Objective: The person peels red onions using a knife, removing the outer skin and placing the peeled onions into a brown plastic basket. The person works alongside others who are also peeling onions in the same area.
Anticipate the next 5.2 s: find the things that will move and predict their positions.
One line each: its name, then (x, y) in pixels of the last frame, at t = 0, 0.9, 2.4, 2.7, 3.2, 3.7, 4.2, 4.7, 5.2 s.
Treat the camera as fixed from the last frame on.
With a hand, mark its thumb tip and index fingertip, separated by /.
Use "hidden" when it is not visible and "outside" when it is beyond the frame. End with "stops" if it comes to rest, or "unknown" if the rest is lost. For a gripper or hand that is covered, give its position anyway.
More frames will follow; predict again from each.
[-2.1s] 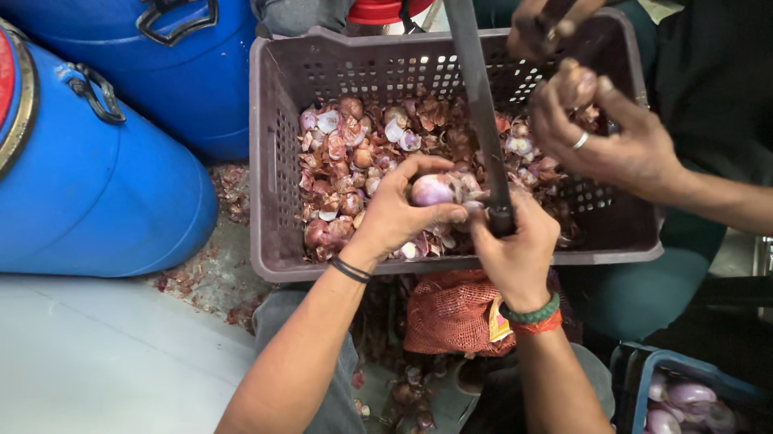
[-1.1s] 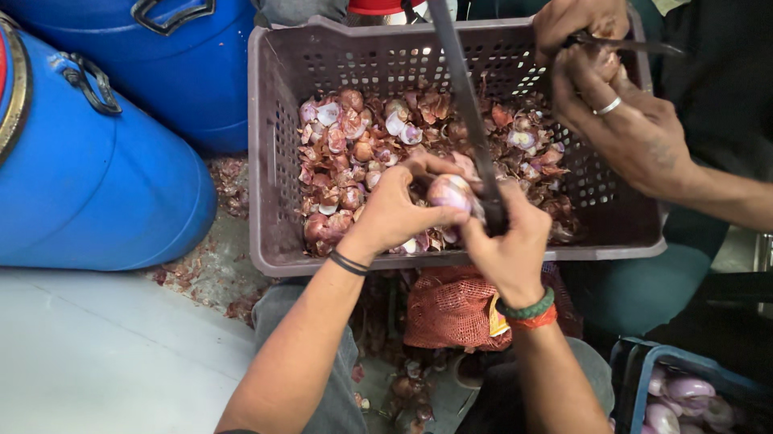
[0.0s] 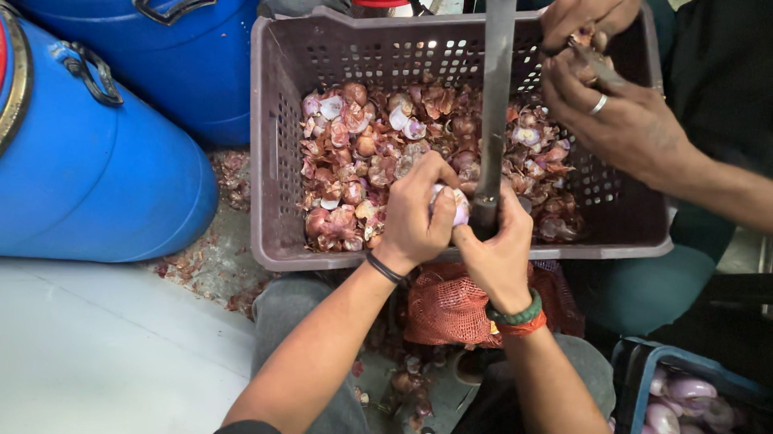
long knife with dark handle: (494, 108) (435, 104) (470, 102) (410, 106) (495, 105) (459, 108) (485, 104) (442, 104) (452, 96)
red onion: (449, 206) (415, 187) (411, 183) (414, 183) (443, 197) (441, 196) (415, 194) (421, 183) (375, 170)
left hand: (449, 186)/(448, 182) (385, 140)/(419, 164) (368, 144)/(410, 156) (377, 146)/(422, 165) (416, 152)/(446, 183) (437, 161)/(431, 183) (388, 144)/(422, 173) (403, 150)/(434, 167) (341, 149)/(376, 151)
right hand: (461, 216)/(467, 192) (461, 199)/(478, 181) (464, 199)/(481, 183) (443, 209)/(451, 202) (479, 194)/(490, 186) (446, 212)/(456, 193) (467, 195)/(481, 193) (431, 213)/(459, 182) (448, 206)/(487, 175)

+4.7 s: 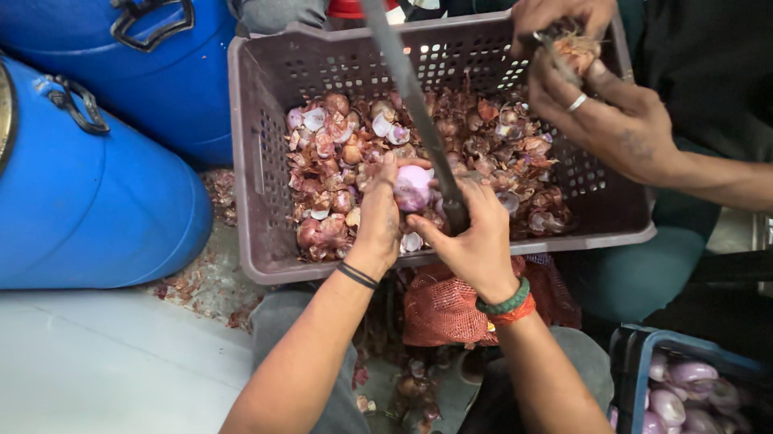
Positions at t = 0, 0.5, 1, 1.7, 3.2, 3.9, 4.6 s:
long knife with dark handle: (417, 111) (427, 103) (402, 122) (412, 132) (498, 91) (396, 101) (430, 87)
red onion: (412, 188) (365, 179) (707, 370) (707, 370) hidden hidden hidden
small red onion: hidden hidden hidden hidden (407, 184) (387, 178) (393, 168)
left hand: (386, 158)/(418, 173) (325, 161)/(361, 160) (720, 338)/(695, 296) (362, 226)/(350, 211) (394, 159)/(417, 168) (367, 150)/(384, 155) (375, 132)/(401, 140)
right hand: (414, 217)/(439, 186) (433, 209)/(467, 177) (441, 211)/(457, 187) (451, 216)/(457, 174) (473, 184)/(488, 164) (409, 214)/(423, 160) (439, 199)/(447, 148)

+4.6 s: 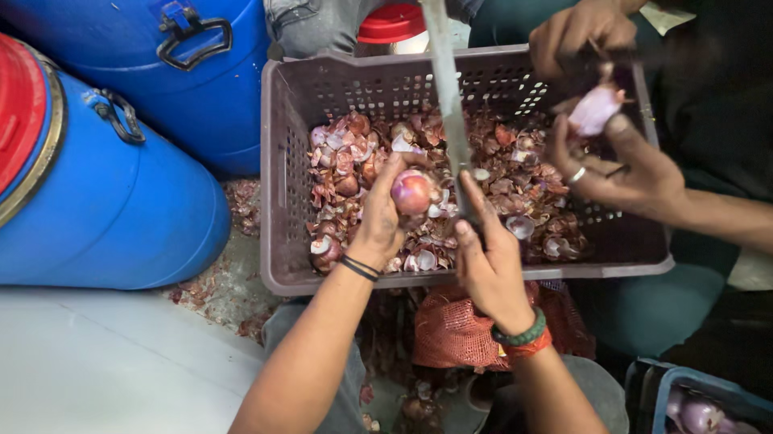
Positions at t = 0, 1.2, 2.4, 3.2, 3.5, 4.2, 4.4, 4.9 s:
long knife with dark handle: (452, 118) (426, 134) (437, 126) (435, 125) (468, 129) (446, 122) (449, 124) (491, 127)
small red onion: (412, 192) (427, 215) (407, 171) (430, 181) (445, 195) (438, 186) (453, 209) (436, 202)
left hand: (396, 157)/(421, 165) (418, 178)/(435, 186) (380, 157)/(399, 158) (427, 188)/(438, 157) (430, 187)/(442, 169) (436, 199)/(446, 165) (449, 216)/(462, 190) (433, 218)/(441, 181)
right hand: (457, 225)/(465, 175) (435, 241)/(451, 189) (453, 225)/(487, 171) (460, 221)/(475, 190) (456, 220)/(474, 200) (474, 221)/(471, 214) (474, 222)/(472, 215) (489, 215)/(496, 196)

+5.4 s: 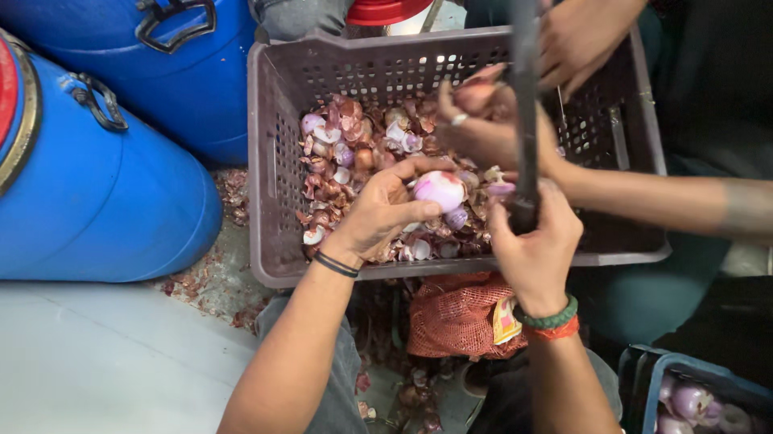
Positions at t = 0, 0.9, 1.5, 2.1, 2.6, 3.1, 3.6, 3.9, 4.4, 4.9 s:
long knife with dark handle: (525, 111) (487, 111) (468, 118) (429, 143) (447, 134) (429, 143) (435, 127) (429, 119) (444, 98) (435, 98)
small red onion: (438, 192) (446, 211) (436, 181) (585, 252) hidden hidden hidden hidden hidden hidden
red onion with orange-pink skin: hidden hidden hidden hidden hidden hidden hidden hidden (402, 161) (409, 190)
left hand: (436, 210)/(447, 166) (441, 238)/(464, 192) (417, 175)/(446, 167) (586, 240)/(589, 229) (346, 149)/(331, 151) (378, 228)/(379, 205) (373, 241)/(380, 217) (373, 243)/(379, 227) (389, 141)/(411, 140) (376, 154)/(418, 169)
right hand: (497, 199)/(511, 179) (484, 210)/(494, 204) (455, 223)/(481, 191) (450, 219)/(464, 199) (479, 222)/(499, 182) (468, 225)/(475, 190) (466, 221)/(473, 185) (465, 218)/(473, 183) (459, 209)/(472, 153) (436, 212)/(449, 159)

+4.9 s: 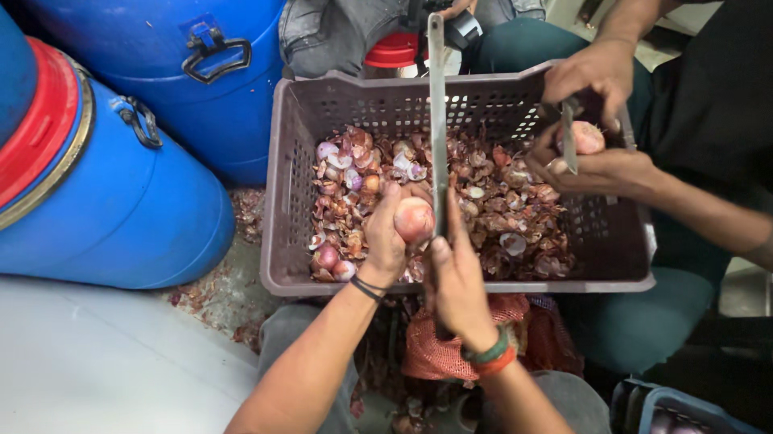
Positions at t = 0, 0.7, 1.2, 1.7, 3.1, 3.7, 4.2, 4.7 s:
long knife with dark handle: (438, 139) (426, 137) (398, 136) (434, 128) (488, 143) (431, 138) (480, 144) (504, 143)
red onion with orange-pink skin: (413, 218) (418, 210) (420, 228) (421, 186) (442, 227) (441, 216) (440, 227) (441, 216)
left hand: (384, 184)/(422, 200) (395, 188)/(423, 193) (406, 207)/(424, 196) (405, 183)/(418, 175) (440, 236)/(456, 206) (439, 214)/(452, 200) (455, 245)/(458, 208) (449, 240)/(439, 195)
right hand: (436, 240)/(450, 192) (442, 244)/(455, 196) (418, 256)/(431, 202) (466, 244)/(491, 196) (467, 235)/(477, 230) (468, 230)/(467, 235) (471, 237)/(481, 222) (476, 227)/(487, 222)

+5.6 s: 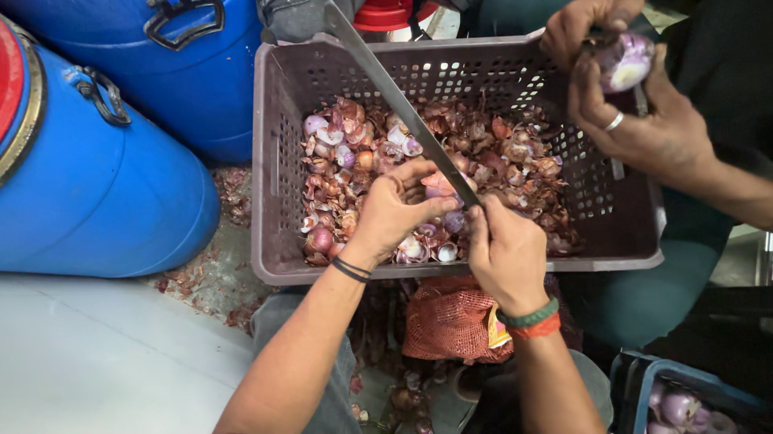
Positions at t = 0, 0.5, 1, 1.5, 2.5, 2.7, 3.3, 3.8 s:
long knife with dark handle: (407, 115) (430, 104) (523, 109) (413, 110) (440, 109) (477, 117) (452, 110) (501, 113)
red onion with orange-pink skin: (446, 189) (441, 245) (451, 197) (442, 186) (454, 205) (444, 191) (444, 184) (442, 199)
left hand: (450, 203)/(445, 166) (424, 183)/(442, 191) (408, 168)/(446, 184) (438, 187)/(446, 160) (445, 202)/(455, 176) (443, 197)/(446, 170) (454, 206)/(444, 171) (440, 221)/(442, 179)
right hand: (474, 209)/(479, 218) (462, 196)/(459, 190) (457, 203)/(479, 188) (469, 208)/(466, 210) (483, 193)/(482, 199) (469, 211)/(475, 196) (485, 199)/(478, 198) (489, 198)/(493, 193)

